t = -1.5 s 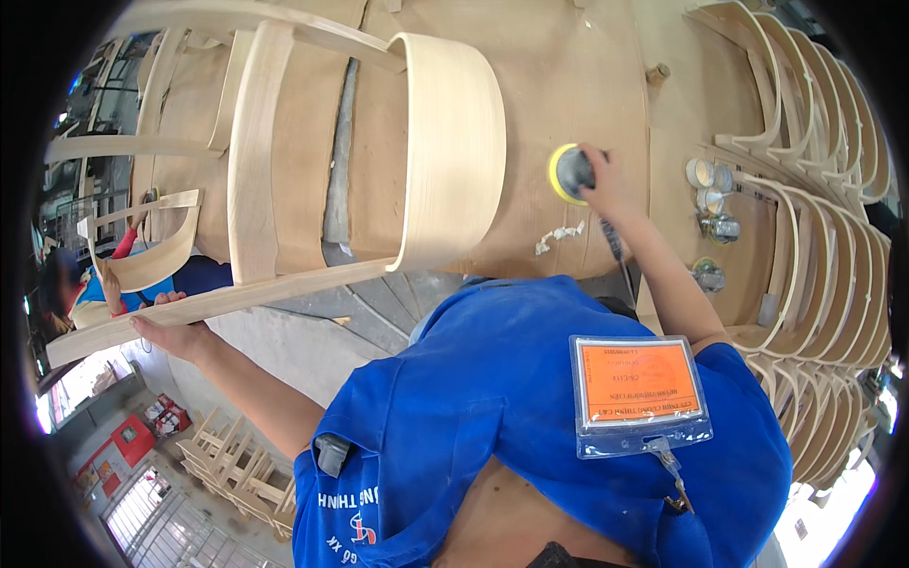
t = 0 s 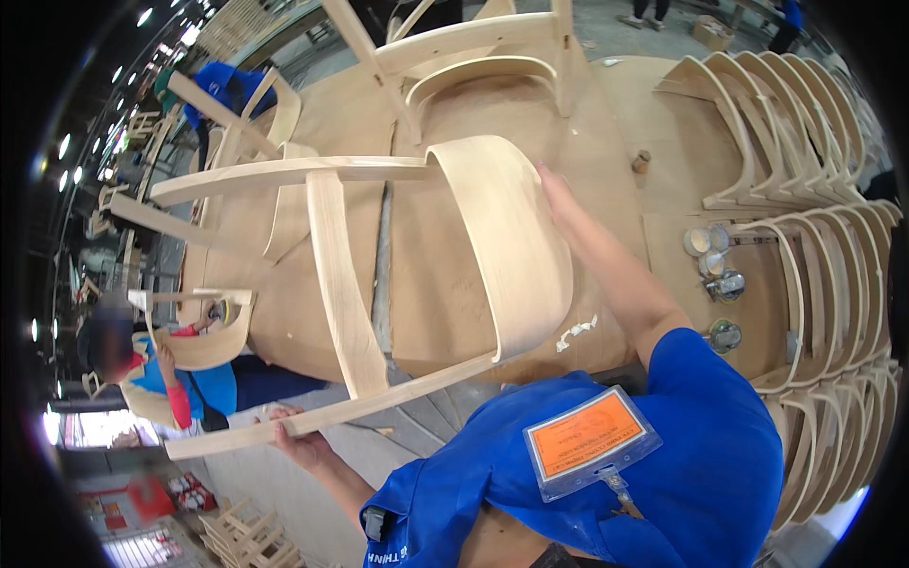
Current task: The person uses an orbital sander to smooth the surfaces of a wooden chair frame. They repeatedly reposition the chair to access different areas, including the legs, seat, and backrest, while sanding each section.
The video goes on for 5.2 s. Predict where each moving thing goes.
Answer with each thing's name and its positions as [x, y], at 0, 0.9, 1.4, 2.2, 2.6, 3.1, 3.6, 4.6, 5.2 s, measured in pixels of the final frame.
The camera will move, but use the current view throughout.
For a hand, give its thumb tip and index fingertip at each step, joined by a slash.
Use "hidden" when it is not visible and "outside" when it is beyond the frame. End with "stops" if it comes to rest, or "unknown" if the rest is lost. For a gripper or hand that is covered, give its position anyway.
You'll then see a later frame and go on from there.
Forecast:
wooden chair frame with curved backrest: [341, 284] [362, 232] [337, 298] [365, 287] [374, 277] [363, 288] [360, 320] [366, 305] [370, 288]
orbital sander with yellow pad: hidden hidden [624, 299] [624, 299] [613, 274] [642, 252] [454, 322] [498, 291] [498, 332]
left hand: [281, 425]/[258, 413] [262, 322]/[274, 316] [305, 258]/[309, 247] [361, 164]/[339, 156] [386, 157]/[362, 166] [400, 162]/[380, 126] [416, 198]/[418, 160] [414, 163]/[419, 130] [405, 139]/[413, 109]
right hand: [536, 161]/[526, 174] [638, 317]/[634, 291] [558, 349]/[564, 323] [580, 251]/[571, 233] [608, 283]/[619, 244] [651, 261]/[663, 221] [539, 284]/[496, 190] [555, 282]/[542, 200] [510, 337]/[487, 324]

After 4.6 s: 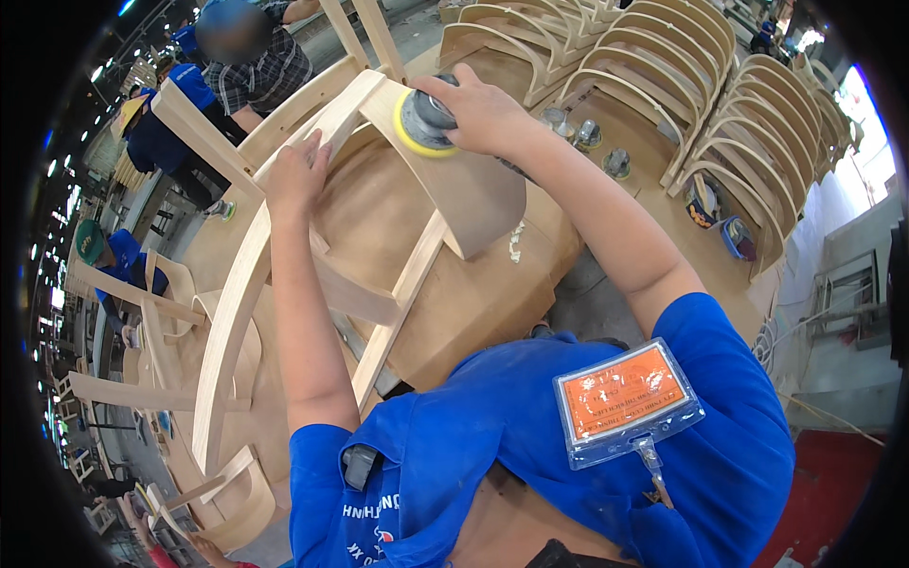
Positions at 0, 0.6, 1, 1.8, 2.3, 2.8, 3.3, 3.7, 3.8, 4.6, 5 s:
wooden chair frame with curved backrest: [348, 295] [342, 289] [341, 285] [332, 271] [316, 297] [368, 235] [392, 214] [392, 135] [376, 165] [379, 257] [478, 311]
orbital sander with yellow pad: [428, 121] [454, 212] [527, 213] [524, 197] [514, 190] stops
left hand: [327, 147]/[318, 132] [310, 148]/[304, 133] [305, 148]/[295, 134] [274, 177]/[251, 173] [237, 199]/[224, 194] [284, 202]/[265, 173] [289, 206]/[258, 158] [124, 311]/[99, 329] [138, 343]/[106, 369] [457, 379]/[349, 362] [688, 240]/[648, 156]
right hand: [457, 131]/[416, 88] [469, 239]/[445, 232] [541, 241]/[537, 200] [530, 208]/[512, 189] [518, 202]/[498, 185] [508, 251]/[484, 239] [527, 214]/[512, 210] [540, 41]/[544, 17] [532, 35]/[536, 8] unknown

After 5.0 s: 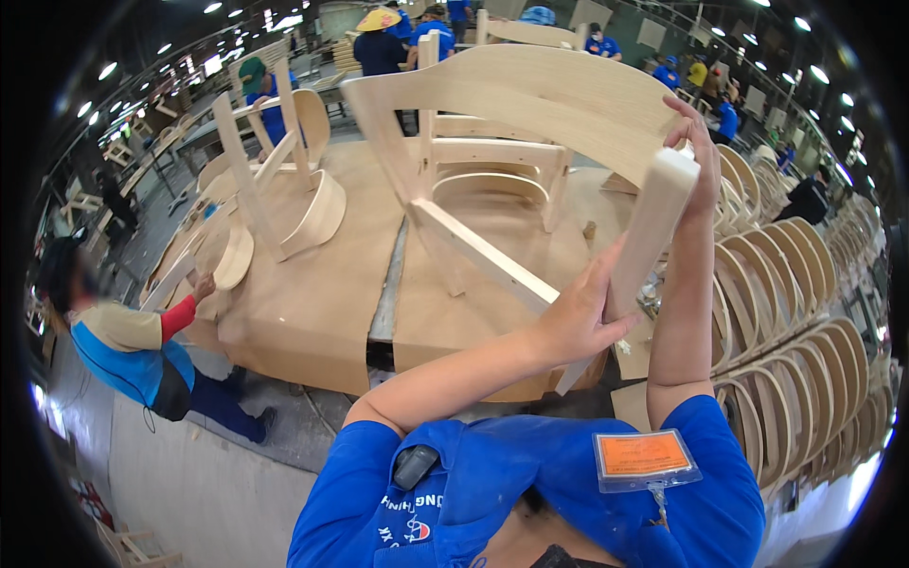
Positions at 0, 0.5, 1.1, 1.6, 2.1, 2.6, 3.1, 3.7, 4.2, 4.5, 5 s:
wooden chair frame with curved backrest: [486, 253] [538, 274] [510, 299] [499, 330] [473, 308] [484, 266] [513, 301] [472, 332] [341, 283] [338, 239] [367, 236]
left hand: [636, 320]/[626, 235] [354, 152]/[327, 145] [355, 243]/[334, 223] [341, 346]/[322, 316] [307, 242]/[289, 234] [244, 266]/[246, 250] [380, 358]/[404, 369] [362, 376]/[386, 388] [240, 340]/[252, 351] [252, 317]/[246, 307] [276, 297]/[274, 297]
right hand: [695, 121]/[663, 130] [742, 190]/[715, 209] [763, 282]/[738, 253] [740, 357]/[707, 335] [706, 205]/[680, 199] [584, 71]/[574, 80] [645, 161]/[625, 167] [595, 274]/[587, 299] [478, 284]/[481, 300] [456, 271]/[468, 289] [465, 283]/[474, 298]

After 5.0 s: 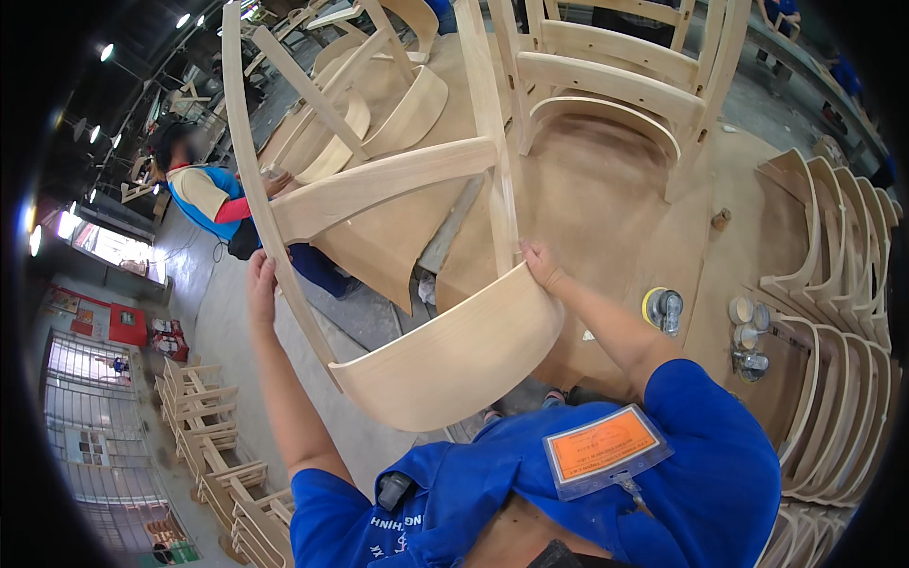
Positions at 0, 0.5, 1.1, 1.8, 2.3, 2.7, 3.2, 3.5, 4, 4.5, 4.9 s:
wooden chair frame with curved backrest: [384, 182] [380, 193] [333, 198] [368, 63] [398, 46] [393, 43] [400, 48] [413, 110] stops
wooden chair frame with curved backrest: [611, 82] [611, 82] [611, 82] [611, 82] [611, 82] [611, 82] [611, 82] [611, 82] [644, 103] [611, 123] [495, 144]
left hand: [266, 257]/[277, 247] [245, 163]/[237, 171] [188, 164]/[175, 154] [316, 41]/[282, 35] [363, 67]/[341, 64] [382, 53]/[360, 50] [372, 59]/[350, 55] [428, 45]/[406, 31] [734, 64]/[698, 23] [686, 48]/[679, 44] [320, 145]/[392, 129]
right hand: [519, 242]/[529, 261] [535, 283]/[539, 298] [495, 289]/[494, 302] [366, 63]/[371, 82] [394, 61]/[412, 61] [410, 65]/[432, 66] [532, 201]/[547, 209] [542, 274]/[559, 269] [605, 381]/[623, 379] [622, 427]/[637, 424] [654, 339]/[685, 314]

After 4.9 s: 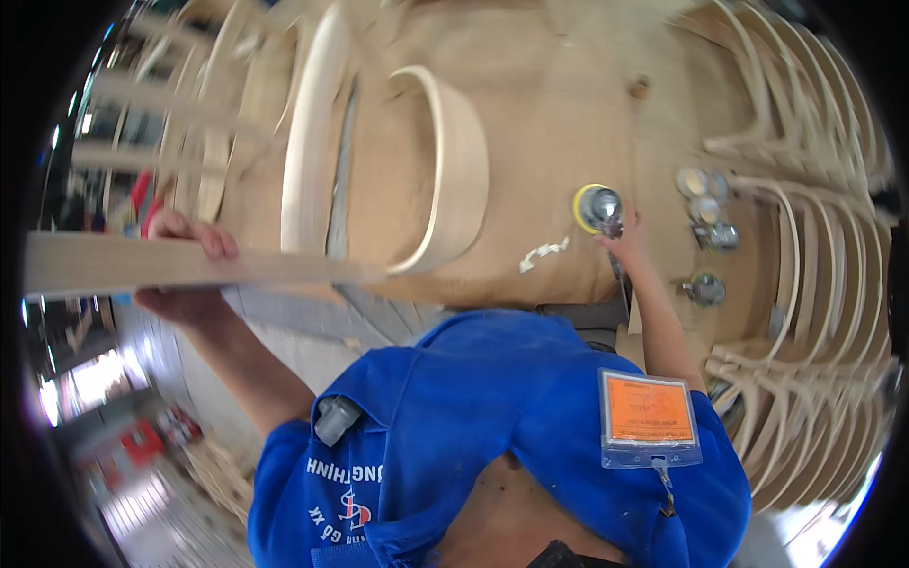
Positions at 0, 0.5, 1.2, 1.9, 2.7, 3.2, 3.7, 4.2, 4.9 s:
wooden chair frame with curved backrest: [313, 135] [281, 210] [288, 176] [291, 210] [289, 206] [292, 207] [292, 209] [296, 209] [327, 195]
orbital sander with yellow pad: [599, 209] [517, 216] [390, 254] [432, 155] [434, 120] [436, 152] [428, 153] [513, 207] [531, 188]
left hand: [129, 316]/[179, 226] [164, 370]/[198, 288] [163, 351]/[209, 294] [177, 379]/[198, 366] [176, 376]/[198, 366] [181, 375]/[199, 369] [180, 377]/[199, 366] [178, 380]/[197, 372] [177, 378]/[196, 363]
right hand: [602, 239]/[628, 203] [544, 216]/[528, 174] [408, 249]/[385, 228] [442, 151]/[417, 128] [444, 118]/[425, 97] [456, 150]/[426, 125] [439, 153]/[414, 127] [534, 223]/[520, 181] [440, 162]/[458, 148]

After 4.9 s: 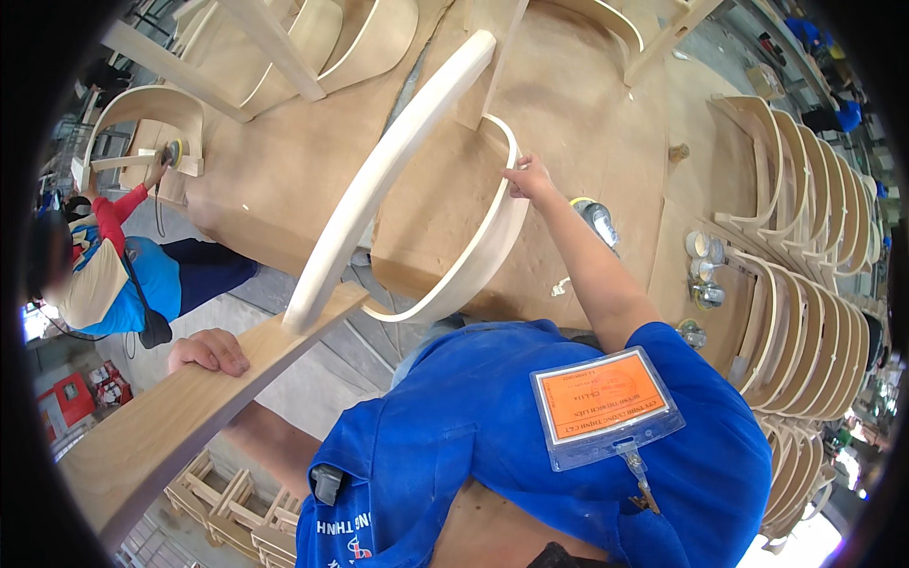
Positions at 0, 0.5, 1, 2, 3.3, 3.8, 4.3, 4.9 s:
wooden chair frame with curved backrest: [376, 170] [377, 171] [371, 160] [353, 76] [342, 144] [302, 137] [384, 179] [346, 238]
left hand: [187, 392]/[210, 363] [184, 387]/[210, 358] [175, 373]/[194, 349] unknown
right hand: [502, 172]/[518, 163] [505, 171]/[517, 164] [516, 182]/[527, 184] [577, 137]/[563, 140] [599, 154]/[576, 154] [626, 237]/[614, 220] [623, 270]/[614, 249] [616, 298]/[616, 283]

